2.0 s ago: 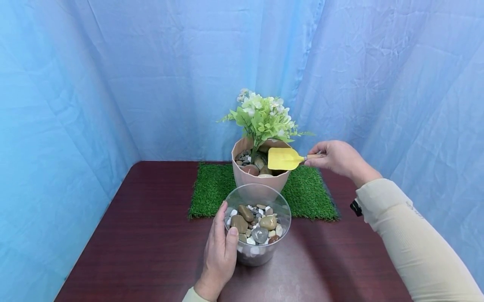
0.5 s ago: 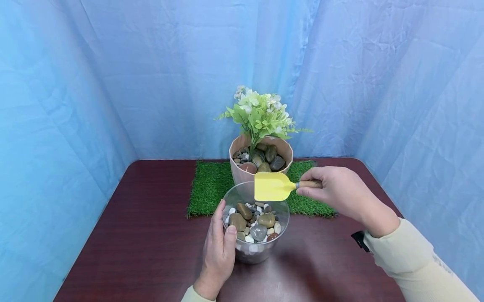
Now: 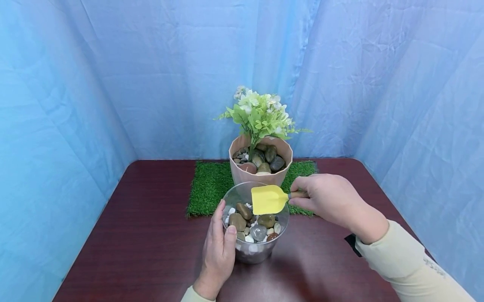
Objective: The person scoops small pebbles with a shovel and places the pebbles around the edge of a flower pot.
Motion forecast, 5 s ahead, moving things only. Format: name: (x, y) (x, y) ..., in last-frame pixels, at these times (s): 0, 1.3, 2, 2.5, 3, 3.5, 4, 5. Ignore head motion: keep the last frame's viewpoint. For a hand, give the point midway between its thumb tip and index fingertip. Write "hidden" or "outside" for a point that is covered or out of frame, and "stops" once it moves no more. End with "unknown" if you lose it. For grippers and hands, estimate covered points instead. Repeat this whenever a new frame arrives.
small yellow shovel with wooden handle: (271, 200) (266, 210) (264, 210) (263, 208) (261, 209) (260, 209) (255, 210) (249, 213)
right hand: (293, 201) (291, 209) (286, 213) (286, 212) (281, 214) (279, 214) (276, 216) (270, 221)

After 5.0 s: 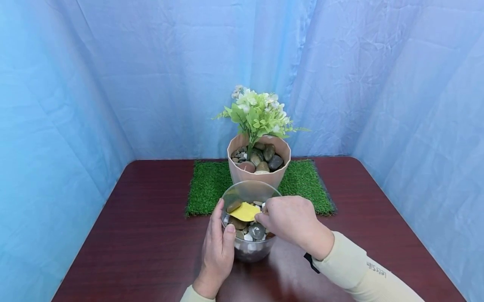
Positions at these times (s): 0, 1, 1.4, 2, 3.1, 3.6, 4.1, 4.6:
small yellow shovel with wooden handle: (247, 211) (249, 206) (249, 206) (255, 202) (267, 174) (277, 164) (282, 160) (283, 158)
oblong dark brown pebble: (234, 206) (233, 200) (234, 200) (237, 196) (253, 165) (264, 155) (271, 151) (272, 149)
right hand: (268, 220) (265, 214) (267, 214) (273, 211) (285, 183) (292, 172) (296, 168) (297, 166)

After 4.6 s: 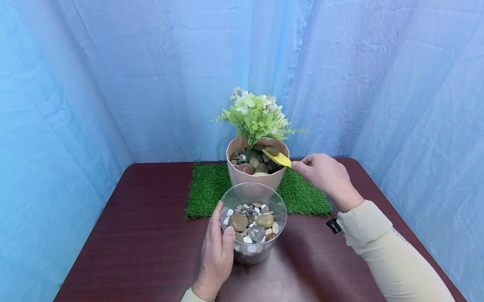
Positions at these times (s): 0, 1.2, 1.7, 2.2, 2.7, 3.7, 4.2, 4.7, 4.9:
small yellow shovel with wooden handle: (281, 159) (283, 156) (281, 157) (278, 161) (268, 178) (263, 202) (262, 206) stops
oblong dark brown pebble: (271, 151) (257, 159) stops
right hand: (296, 167) (300, 166) (297, 168) (296, 171) (291, 186) (287, 201) stops

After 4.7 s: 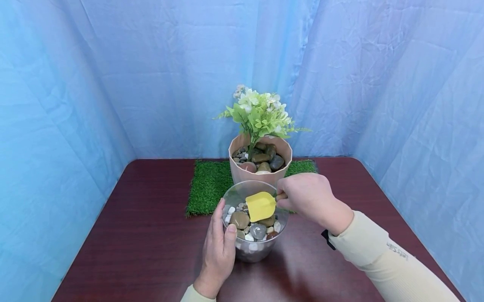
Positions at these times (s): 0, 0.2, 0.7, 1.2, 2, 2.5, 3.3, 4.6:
small yellow shovel with wooden handle: (262, 206) (261, 206) (259, 207) (259, 207) (254, 212) (251, 212) (247, 214) (258, 197)
round flat brown pebble: (240, 220) (240, 220) (238, 219) (236, 220) (233, 218) (233, 216) (231, 215) (241, 196)
right hand: (291, 199) (291, 198) (288, 200) (284, 204) (276, 210) (269, 212) (264, 213) (279, 199)

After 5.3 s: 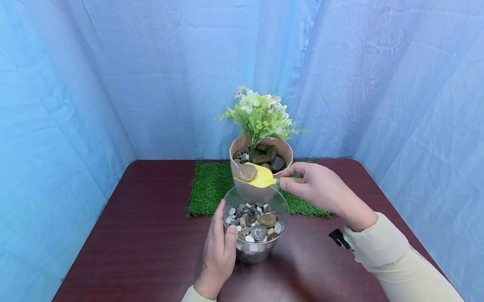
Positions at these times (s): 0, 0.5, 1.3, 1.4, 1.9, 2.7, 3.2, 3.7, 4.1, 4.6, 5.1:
small yellow shovel with wooden handle: (262, 177) (265, 165) (261, 161) (261, 161) (258, 164) (254, 165) (258, 162) (259, 173) (263, 190) (271, 202) (274, 204)
round flat brown pebble: (246, 173) (251, 160) (249, 157) (249, 157) (245, 159) (240, 159) stops
right hand: (282, 182) (281, 170) (275, 166) (274, 166) (274, 169) (275, 170) (278, 169) (281, 179) (286, 192) (293, 196) (297, 196)

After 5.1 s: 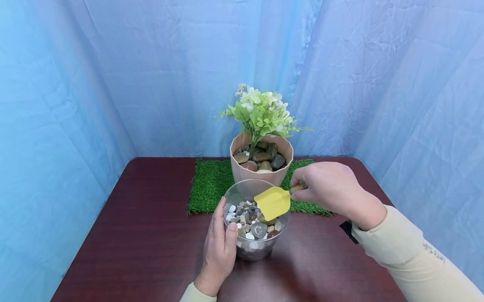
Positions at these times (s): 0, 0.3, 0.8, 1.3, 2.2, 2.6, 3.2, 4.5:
small yellow shovel with wooden handle: (275, 202) (273, 206) (271, 209) (270, 209) (268, 210) (265, 213) (261, 213) (252, 217)
round gray pebble: (259, 230) (259, 230) (259, 230) (256, 228) (254, 227) (251, 227) (249, 225) (241, 229)
right hand: (298, 194) (304, 195) (301, 196) (299, 198) (289, 202) (285, 202) (280, 202) (271, 205)

